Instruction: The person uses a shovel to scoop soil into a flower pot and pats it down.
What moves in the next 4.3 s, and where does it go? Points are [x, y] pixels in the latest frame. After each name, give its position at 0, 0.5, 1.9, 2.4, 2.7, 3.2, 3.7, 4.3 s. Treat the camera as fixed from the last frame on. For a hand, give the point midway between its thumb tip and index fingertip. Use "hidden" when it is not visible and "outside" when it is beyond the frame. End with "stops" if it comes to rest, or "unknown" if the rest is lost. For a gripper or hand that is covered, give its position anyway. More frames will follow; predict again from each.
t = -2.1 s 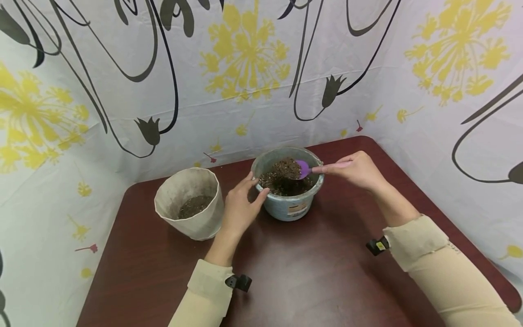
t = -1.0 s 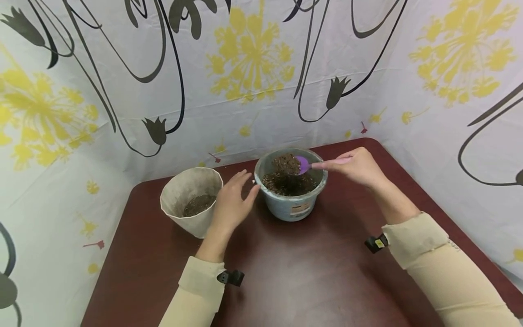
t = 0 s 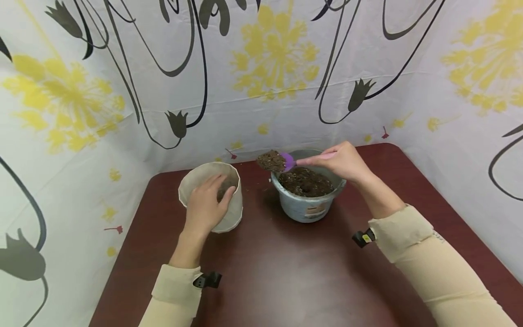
purple shovel with pink handle: [296, 163] [268, 165] [260, 160] [301, 156] [323, 161] [315, 181] [328, 175] [329, 166]
left hand: [235, 182] [210, 192] [213, 195] [242, 186] [266, 184] [289, 185] stops
right hand: [319, 168] [294, 167] [278, 164] [319, 158] [341, 163] [334, 184] [346, 177] [342, 166]

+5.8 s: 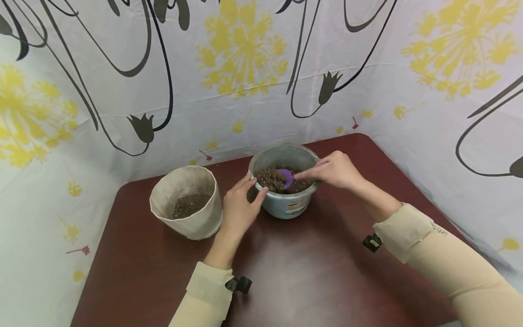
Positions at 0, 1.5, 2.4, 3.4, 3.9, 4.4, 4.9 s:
purple shovel with pink handle: [294, 176] [321, 170] [313, 164] [268, 162] [232, 168] [209, 175] [213, 166]
right hand: [309, 178] [335, 169] [328, 163] [294, 163] [257, 167] [226, 178] [233, 168]

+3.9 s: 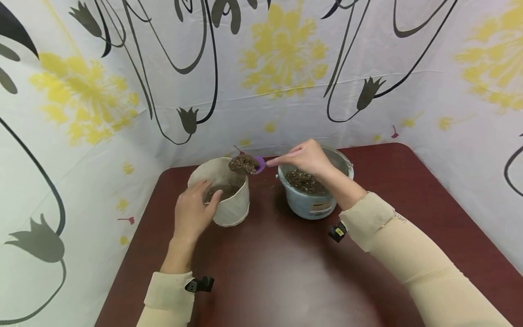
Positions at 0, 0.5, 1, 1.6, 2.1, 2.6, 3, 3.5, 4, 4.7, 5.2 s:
purple shovel with pink handle: [266, 163] [244, 168] [249, 160] [300, 150] [327, 158] [320, 172] [340, 168] [340, 168] [329, 178] [321, 179] [325, 177]
left hand: [220, 188] [209, 200] [209, 196] [244, 182] [286, 178] [296, 179] stops
right hand: [290, 164] [259, 172] [266, 164] [318, 148] [343, 156] [337, 175] [356, 169] [355, 169] [347, 176] [339, 182] [339, 175]

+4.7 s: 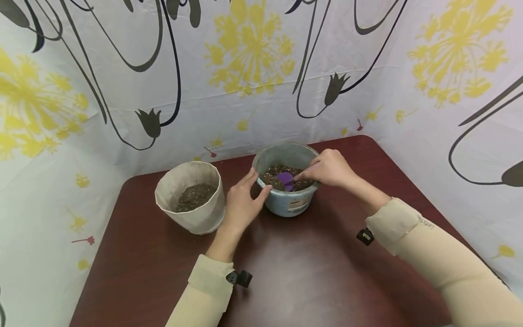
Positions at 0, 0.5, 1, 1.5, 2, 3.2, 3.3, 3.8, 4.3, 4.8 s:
purple shovel with pink handle: [294, 178] [298, 175] [309, 170] [315, 166] [316, 166] [318, 162] [317, 161] [300, 155] [267, 157] [224, 163]
left hand: [269, 180] [269, 179] [269, 180] [269, 180] [269, 180] [268, 180] [266, 179] [241, 176] [205, 185] [170, 202]
right hand: [312, 179] [311, 173] [323, 168] [329, 164] [331, 164] [333, 160] [332, 158] [315, 152] [283, 153] [239, 162]

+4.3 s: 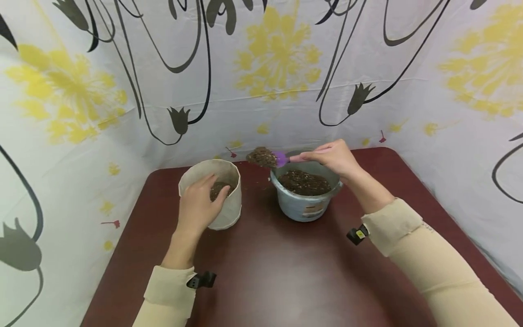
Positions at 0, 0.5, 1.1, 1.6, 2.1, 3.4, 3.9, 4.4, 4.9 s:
purple shovel with pink handle: [288, 159] [247, 162] [238, 163] [275, 154] [314, 156] [328, 177] stops
left hand: [228, 182] [195, 195] [196, 196] [223, 188] [259, 182] [290, 187] stops
right hand: [304, 157] [261, 162] [257, 166] [293, 152] [332, 157] [341, 175] [337, 180] [335, 176] [342, 174]

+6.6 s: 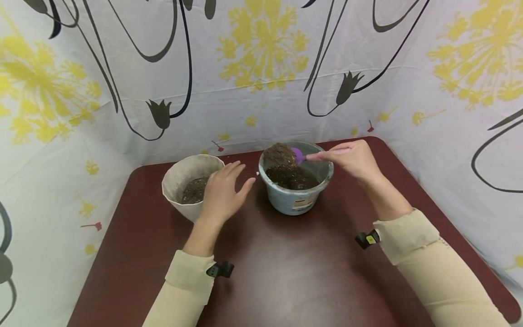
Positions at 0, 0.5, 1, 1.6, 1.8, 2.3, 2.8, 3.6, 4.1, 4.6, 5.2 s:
purple shovel with pink handle: [306, 157] [276, 153] [235, 161] [217, 163] [226, 157] [257, 148] [283, 150] [301, 169] [310, 169] [320, 159] [313, 173]
left hand: [254, 173] [226, 177] [193, 187] [186, 196] [188, 192] [213, 184] [241, 179] [273, 179] stops
right hand: [320, 154] [292, 150] [249, 158] [236, 167] [243, 158] [274, 149] [302, 152] [318, 168] [325, 170] [332, 161] [329, 173]

